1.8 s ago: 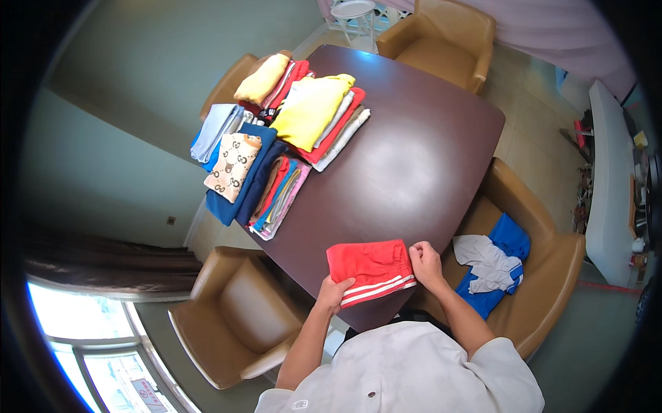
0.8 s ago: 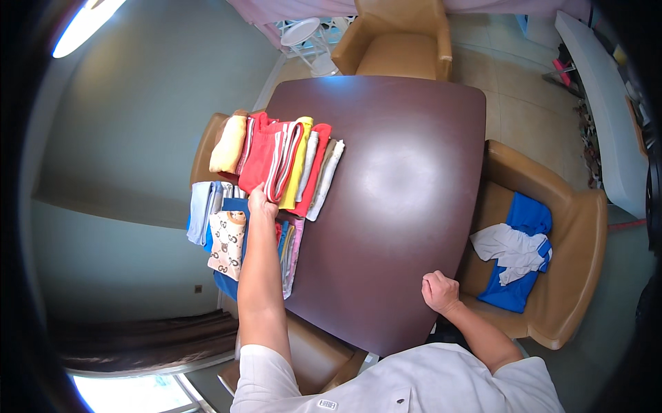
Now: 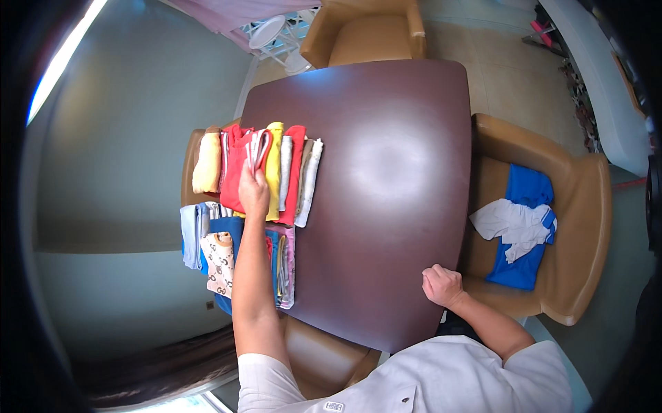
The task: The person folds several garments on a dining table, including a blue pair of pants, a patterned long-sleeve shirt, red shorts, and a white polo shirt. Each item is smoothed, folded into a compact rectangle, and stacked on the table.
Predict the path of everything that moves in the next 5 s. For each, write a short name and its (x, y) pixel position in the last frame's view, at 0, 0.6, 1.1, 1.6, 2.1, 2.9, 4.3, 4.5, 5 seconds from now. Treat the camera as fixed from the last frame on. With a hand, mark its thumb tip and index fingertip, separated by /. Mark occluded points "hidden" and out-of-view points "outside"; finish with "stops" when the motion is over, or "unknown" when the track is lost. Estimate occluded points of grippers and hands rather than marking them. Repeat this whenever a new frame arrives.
white polo shirt with blue collar: (515, 225) (515, 225) (515, 225) (512, 226) (511, 227) (516, 242) (393, 234) (394, 241) (400, 236)
left hand: (261, 170)/(252, 160) (392, 224)/(381, 199) (415, 242)/(407, 217) (414, 246)/(407, 221) (410, 247)/(405, 221) (410, 244)/(402, 219) (376, 315)/(371, 308) (383, 296)/(377, 286) (379, 256)/(381, 242)
right hand: (427, 276)/(428, 276) (425, 280)/(425, 280) (421, 276)/(425, 275) (503, 233)/(500, 237) (506, 223)/(502, 227) (526, 272)/(524, 267) (436, 324)/(433, 319) (452, 319)/(450, 311) (443, 321)/(449, 313)

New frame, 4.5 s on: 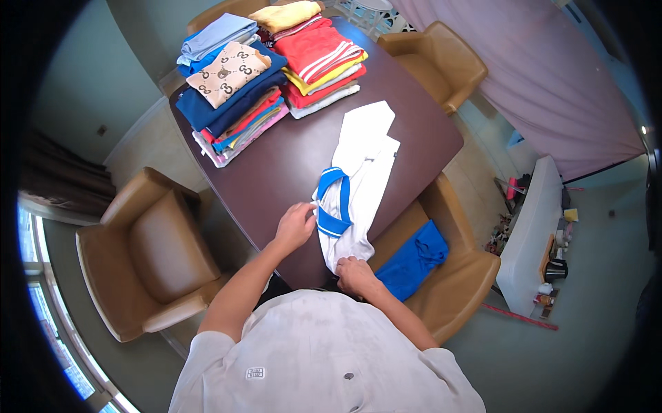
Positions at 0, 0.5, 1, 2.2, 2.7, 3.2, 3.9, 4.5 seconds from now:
white polo shirt with blue collar: (355, 184) (359, 185) (360, 184) (385, 195) (396, 208) (457, 275) (427, 243) (358, 180)
left hand: (313, 217)/(312, 207) (327, 188)/(335, 181) (312, 209)/(311, 207) (351, 253)/(372, 245) (377, 254)/(382, 251) (443, 308)/(451, 304) (398, 244)/(394, 242) (293, 203)/(277, 196)
right hand: (343, 280)/(343, 274) (335, 278)/(341, 275) (327, 254)/(335, 249) (416, 260)/(421, 258) (431, 266)/(436, 265) (526, 315)/(528, 305) (486, 188)/(490, 183) (346, 196)/(352, 180)

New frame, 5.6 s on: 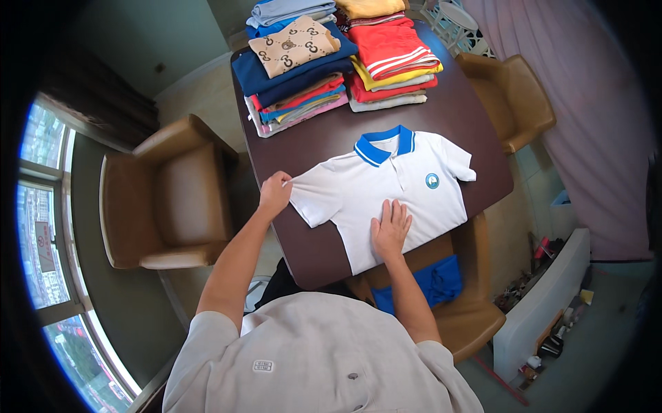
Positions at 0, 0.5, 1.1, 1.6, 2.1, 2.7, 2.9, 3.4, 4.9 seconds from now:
white polo shirt with blue collar: (385, 196) (388, 194) (371, 195) (369, 202) (375, 192) (367, 192) (369, 191) (369, 193) (374, 196)
left hand: (289, 183)/(287, 181) (351, 206)/(354, 185) (319, 200)/(322, 172) unknown
right hand: (375, 221)/(388, 202) (362, 222)/(378, 201) (397, 198)/(401, 194) (440, 167)/(454, 156) (446, 154)/(458, 144) (387, 152)/(400, 136) (377, 170)/(393, 151) (353, 225)/(372, 205) (292, 201)/(296, 194)

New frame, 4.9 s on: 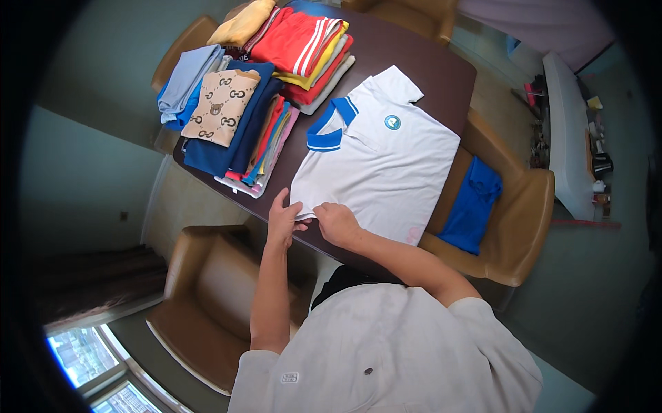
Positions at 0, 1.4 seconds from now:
left hand: (299, 204)/(295, 192) (299, 188)/(296, 187)
right hand: (321, 223)/(319, 214) (349, 199)/(351, 194)

